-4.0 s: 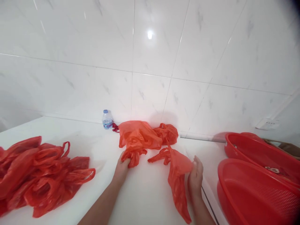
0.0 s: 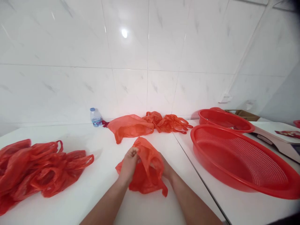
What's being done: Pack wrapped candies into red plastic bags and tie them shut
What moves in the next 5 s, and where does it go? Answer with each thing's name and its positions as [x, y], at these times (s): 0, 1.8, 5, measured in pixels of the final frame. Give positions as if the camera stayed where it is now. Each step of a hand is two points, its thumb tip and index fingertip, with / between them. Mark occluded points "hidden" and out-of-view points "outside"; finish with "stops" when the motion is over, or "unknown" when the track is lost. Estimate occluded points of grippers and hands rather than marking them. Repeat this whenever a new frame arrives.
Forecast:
red plastic bag: [144, 167] [162, 172] hidden
left hand: [141, 152]/[139, 152] [153, 167]/[160, 164] unknown

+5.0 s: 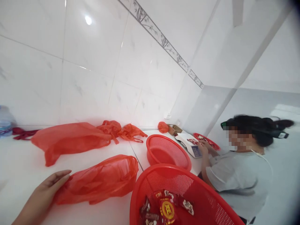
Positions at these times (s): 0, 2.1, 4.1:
handful of wrapped candies: hidden [158, 140] [113, 154]

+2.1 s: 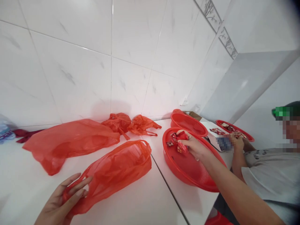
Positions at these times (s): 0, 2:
handful of wrapped candies: [182, 143] [122, 161]
left hand: [86, 189]/[80, 175] [90, 194]/[84, 177]
right hand: [180, 142]/[179, 136] [169, 147]/[166, 140]

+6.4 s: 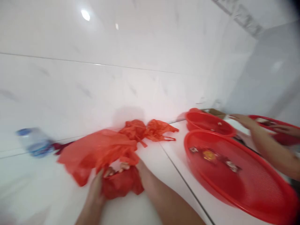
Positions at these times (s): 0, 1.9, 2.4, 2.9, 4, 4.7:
red plastic bag: [122, 181] [123, 185] [122, 190] [121, 188] [121, 187] [127, 186]
left hand: [107, 166]/[104, 171] [116, 182]/[113, 166] [124, 180]/[118, 160] [108, 168]/[113, 164] [113, 169]/[118, 163] [118, 175]/[125, 168]

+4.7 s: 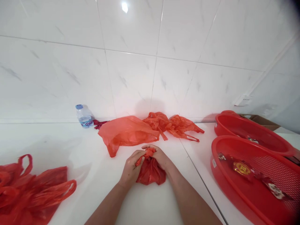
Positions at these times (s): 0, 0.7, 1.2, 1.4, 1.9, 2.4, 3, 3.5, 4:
red plastic bag: [150, 169] [151, 164] [149, 164] [149, 163] [154, 167] [153, 174] [143, 193] [144, 204] [141, 204]
left hand: [144, 157]/[150, 153] [136, 161]/[141, 152] [131, 165]/[135, 166] [128, 168]/[130, 176] [132, 190]/[130, 203] [138, 187]/[131, 187] [148, 219]/[135, 189] outside/[128, 206] outside/[130, 216]
right hand: [147, 155]/[144, 148] [161, 144]/[160, 138] [163, 142]/[164, 139] stops

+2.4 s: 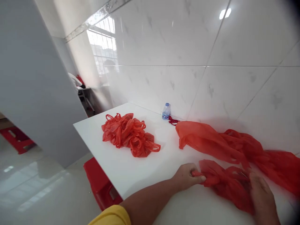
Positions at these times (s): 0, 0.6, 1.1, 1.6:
red plastic bag: [227, 183] [207, 191] [208, 198] [203, 196]
left hand: [206, 180]/[197, 176] [208, 212]/[201, 181] outside/[196, 184] [203, 220]/[192, 194]

